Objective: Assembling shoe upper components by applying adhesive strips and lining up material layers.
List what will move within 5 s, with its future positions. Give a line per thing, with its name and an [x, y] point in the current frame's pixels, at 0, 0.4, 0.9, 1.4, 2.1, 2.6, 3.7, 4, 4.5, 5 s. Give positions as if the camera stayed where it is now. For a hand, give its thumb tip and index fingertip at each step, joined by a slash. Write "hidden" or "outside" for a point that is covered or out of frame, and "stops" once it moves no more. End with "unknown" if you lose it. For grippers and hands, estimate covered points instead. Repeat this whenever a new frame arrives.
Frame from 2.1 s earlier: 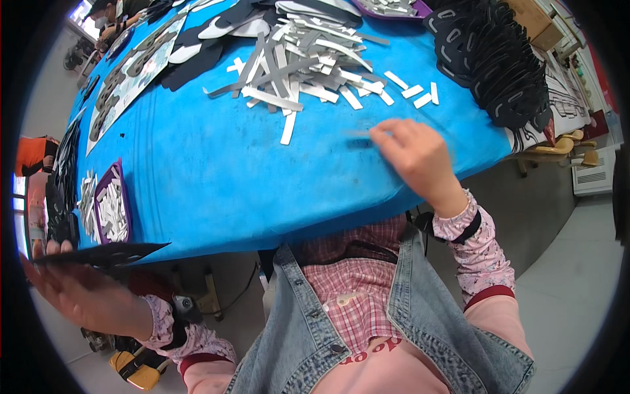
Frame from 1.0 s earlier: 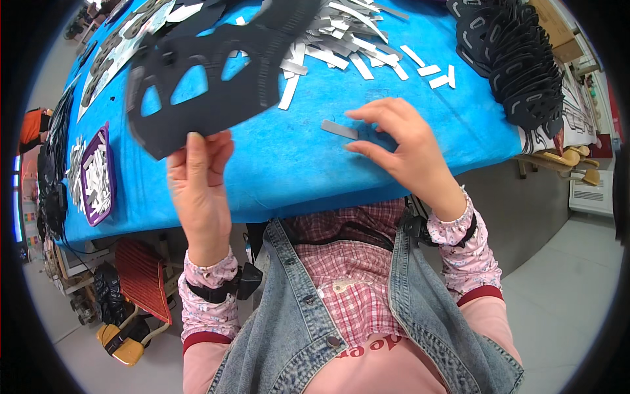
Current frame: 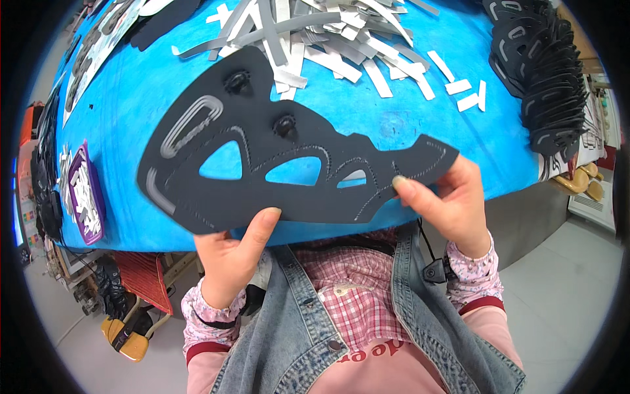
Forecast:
black shoe upper panel with cutouts: [271, 163] [279, 152] [282, 153] [284, 153] [282, 139] [217, 132] [245, 153] [389, 101] [427, 71] [338, 156]
short gray strip: [352, 176] [352, 176] [352, 176] [352, 176] [345, 164] [386, 88] hidden hidden hidden hidden
long gray strip: hidden hidden hidden hidden hidden hidden [326, 170] [326, 170] [343, 173] [365, 181]
left hand: [270, 214]/[261, 199] [284, 207]/[270, 191] [278, 203]/[268, 195] [283, 203]/[273, 193] [283, 188]/[271, 183] [193, 184]/[215, 191] [188, 218]/[221, 216] [316, 205]/[307, 162] [301, 180]/[312, 149] [230, 195]/[211, 147]
right hand: [392, 189]/[395, 173] [379, 177]/[393, 173] [377, 177]/[393, 177] [377, 175]/[394, 175] [347, 226]/[351, 176] [391, 111]/[401, 83] [401, 196]/[390, 160] [476, 151]/[448, 141] [516, 138]/[487, 115] [426, 169]/[419, 170]

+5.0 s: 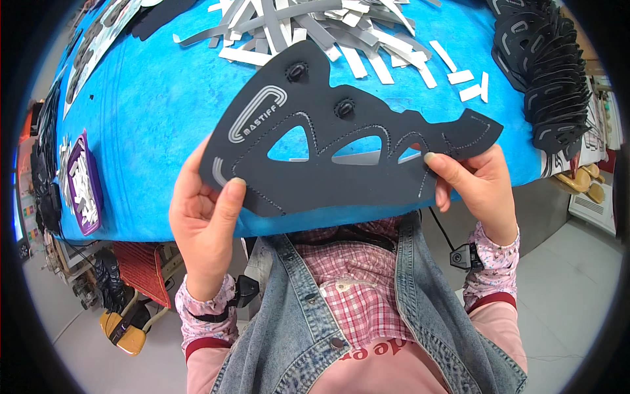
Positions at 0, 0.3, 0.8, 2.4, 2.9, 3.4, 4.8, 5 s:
black shoe upper panel with cutouts: [340, 143] [344, 146] [355, 155] stops
left hand: [228, 182]/[210, 134] [261, 208]/[221, 161] [278, 220]/[275, 189] [279, 220]/[282, 188] [279, 220]/[282, 188] [276, 222]/[280, 189] [290, 220]/[302, 190] [323, 233]/[340, 210]
right hand: [429, 159]/[422, 160] [427, 171]/[425, 161] [431, 174]/[431, 168] [434, 169]/[439, 164] [434, 168]/[439, 163] [432, 169]/[439, 165] stops

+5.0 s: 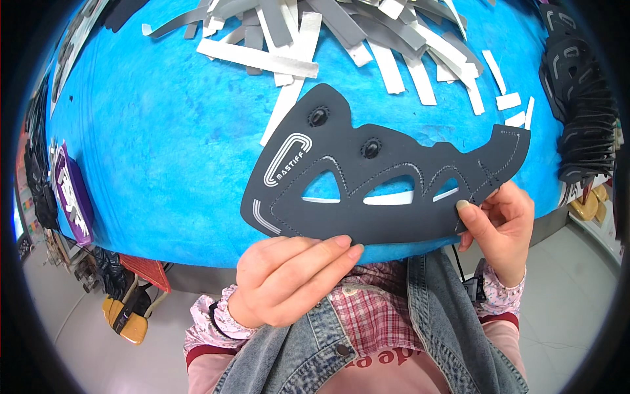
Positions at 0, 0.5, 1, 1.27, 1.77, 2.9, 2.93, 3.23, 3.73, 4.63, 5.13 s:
black shoe upper panel with cutouts: [372, 179] [371, 179] [368, 171] [367, 170] [365, 170] [364, 170] [364, 170] [360, 176] [365, 170] [374, 160] [356, 206]
long gray strip: [382, 199] [382, 199] [382, 199] [382, 199] [382, 199] [382, 199] [382, 199] [382, 199] [382, 199] [382, 199] [382, 213]
left hand: [327, 263]/[348, 246] [332, 258]/[349, 245] [368, 235]/[369, 213] [370, 231]/[378, 213] [372, 234]/[371, 219] [358, 234]/[357, 227] [357, 233]/[357, 227] [388, 279]/[372, 280] [386, 271]/[379, 262] [308, 212]/[256, 151] [216, 236]/[86, 185]
right hand: [454, 206]/[465, 201] [453, 207]/[460, 197] [450, 207]/[459, 198] [446, 206]/[459, 204] [439, 205]/[462, 212] [435, 198]/[466, 213] [435, 198]/[466, 213] [434, 196]/[461, 209] [447, 231]/[460, 211] [364, 232]/[383, 186] [357, 281]/[353, 269]

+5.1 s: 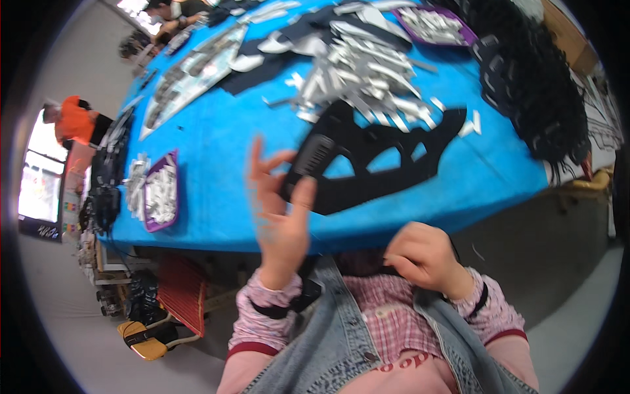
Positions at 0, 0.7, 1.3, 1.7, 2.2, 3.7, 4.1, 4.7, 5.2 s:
black shoe upper panel with cutouts: [372, 160] [383, 170] [379, 171] [398, 176] [407, 177] [419, 194] [345, 217] [392, 188] [391, 185]
long gray strip: [395, 190] [389, 183] [387, 184] hidden hidden [436, 208] [357, 226] [379, 209] [385, 199]
left hand: [311, 180]/[259, 136] [336, 199]/[308, 157] [338, 200]/[306, 158] [366, 207]/[333, 163] [371, 207]/[342, 172] [318, 189]/[334, 159] [326, 190]/[343, 164] [377, 190]/[381, 145] [388, 214]/[392, 146]
right hand: [391, 262]/[386, 244] [419, 179]/[405, 176] [406, 188]/[396, 178] [421, 187]/[414, 174] [424, 188]/[421, 183] [452, 196]/[461, 161] [388, 211]/[364, 177] [374, 48]/[375, 37] [399, 55]/[390, 36]

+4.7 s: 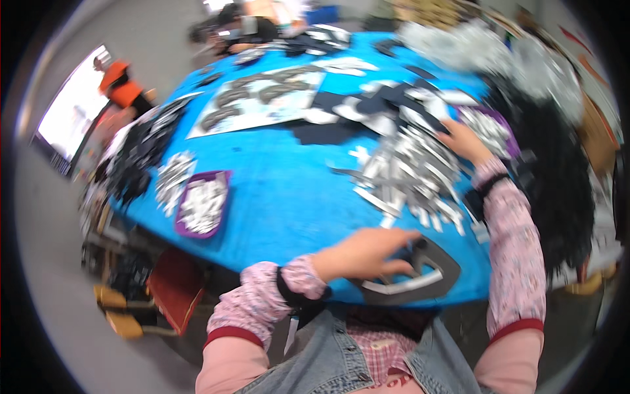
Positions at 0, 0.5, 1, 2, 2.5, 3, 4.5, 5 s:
white oval lining piece: hidden hidden [448, 125] [443, 216] [437, 215] [444, 232] [430, 247] [407, 272]
left hand: [405, 268]/[419, 231] [404, 287]/[427, 234] [399, 287]/[425, 233] [415, 239]/[421, 219] [389, 235]/[386, 191] [412, 263]/[416, 212] [379, 258]/[392, 220] [368, 284]/[375, 252]
right hand: [436, 135]/[438, 123] [454, 147]/[451, 127] [453, 143]/[456, 120] [484, 202]/[486, 170] [480, 218]/[486, 184] [468, 246]/[484, 201] [460, 271]/[474, 239] [439, 291]/[446, 265]

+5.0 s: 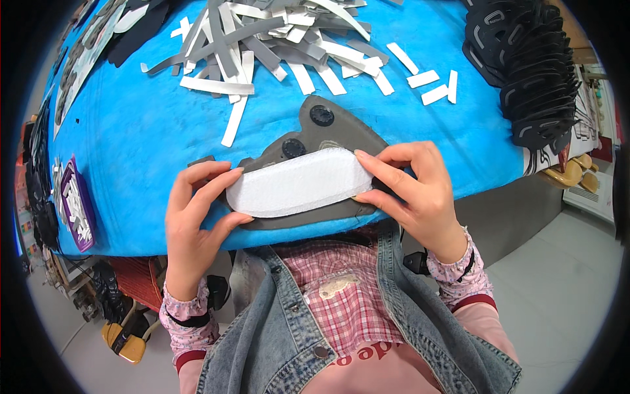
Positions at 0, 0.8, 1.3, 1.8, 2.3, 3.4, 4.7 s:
left hand: [250, 217]/[235, 170] [250, 226]/[232, 177] [252, 223]/[235, 177] [254, 222]/[236, 175] [258, 219]/[244, 174] [265, 235]/[249, 187] [262, 226]/[245, 191]
right hand: [366, 196]/[366, 155] [373, 201]/[365, 162] [371, 198]/[365, 163] [377, 195]/[366, 161] [374, 196]/[357, 163] [335, 260]/[322, 194] [335, 255]/[319, 202]

